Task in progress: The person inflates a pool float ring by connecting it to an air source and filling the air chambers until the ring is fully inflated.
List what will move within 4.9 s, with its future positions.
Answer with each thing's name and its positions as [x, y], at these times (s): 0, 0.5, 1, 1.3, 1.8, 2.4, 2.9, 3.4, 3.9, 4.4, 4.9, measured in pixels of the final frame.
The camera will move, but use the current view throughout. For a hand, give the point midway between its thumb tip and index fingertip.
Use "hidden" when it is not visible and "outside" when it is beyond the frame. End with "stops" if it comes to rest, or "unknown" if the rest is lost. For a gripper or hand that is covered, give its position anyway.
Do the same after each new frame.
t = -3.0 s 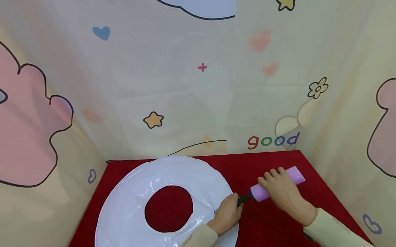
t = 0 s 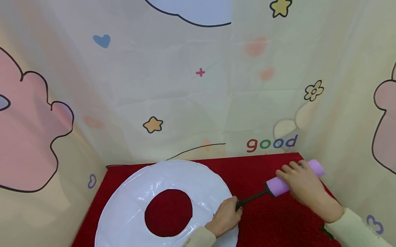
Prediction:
purple hand air pump: [285, 183] [265, 196] [285, 187] [266, 197] [281, 190] [295, 181] [270, 198] [282, 188] [281, 187] [267, 190] [295, 183]
right hand: [278, 179] [259, 191] [279, 181] [264, 190] [279, 182] [289, 178] [266, 191] [274, 183] [277, 180] [263, 185] [286, 178]

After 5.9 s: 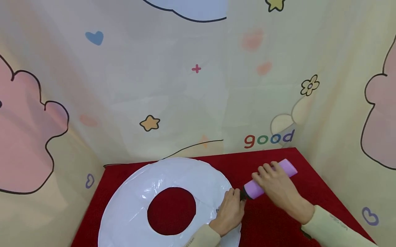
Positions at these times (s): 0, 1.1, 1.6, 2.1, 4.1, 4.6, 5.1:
purple hand air pump: [265, 182] [272, 187] [268, 185] [290, 172] [264, 187] [266, 185] [285, 174]
white inflatable pool ring: [171, 210] [170, 210] [171, 210] [165, 210] [167, 210] [167, 208] [162, 208]
left hand: [242, 194] [244, 197] [244, 195] [238, 198] [238, 198] [239, 196] [234, 200]
right hand: [262, 176] [269, 179] [264, 179] [285, 168] [260, 180] [261, 178] [279, 169]

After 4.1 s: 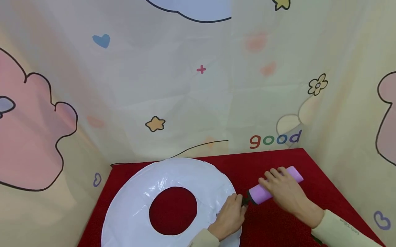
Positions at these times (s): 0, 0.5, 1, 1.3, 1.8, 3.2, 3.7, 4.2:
purple hand air pump: [270, 188] [273, 186] [292, 175] [270, 187] [293, 172] [280, 178] [267, 182] [282, 176]
right hand: [266, 181] [267, 179] [285, 171] [265, 181] [288, 165] [277, 171] [263, 175] [279, 167]

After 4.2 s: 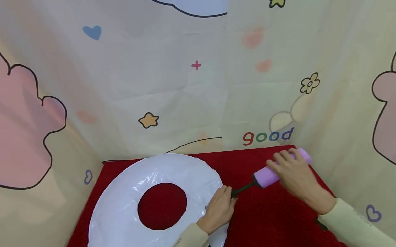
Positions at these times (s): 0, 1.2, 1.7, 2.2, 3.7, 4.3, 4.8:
purple hand air pump: [274, 173] [270, 173] [262, 177] [286, 166] [287, 170] [273, 173] [259, 182]
white inflatable pool ring: [160, 205] [169, 207] [169, 206] [160, 204] [161, 205] [167, 207] [165, 206]
right hand: [272, 164] [270, 164] [259, 169] [282, 160] [284, 162] [272, 165] [257, 174]

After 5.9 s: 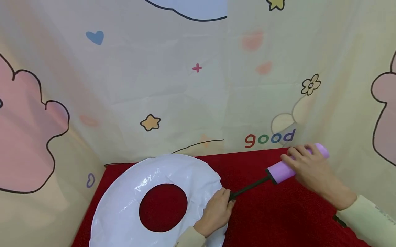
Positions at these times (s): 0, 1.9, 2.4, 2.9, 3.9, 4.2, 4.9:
purple hand air pump: [286, 169] [265, 175] [270, 176] [284, 172] [270, 180] [265, 182] [261, 185]
white inflatable pool ring: [161, 207] [171, 206] [170, 206] [159, 204] [165, 206] stops
left hand: [234, 195] [241, 187] [241, 191] [230, 196] [236, 194] stops
right hand: [283, 162] [262, 169] [266, 169] [283, 163] [270, 172] [264, 174] [260, 176]

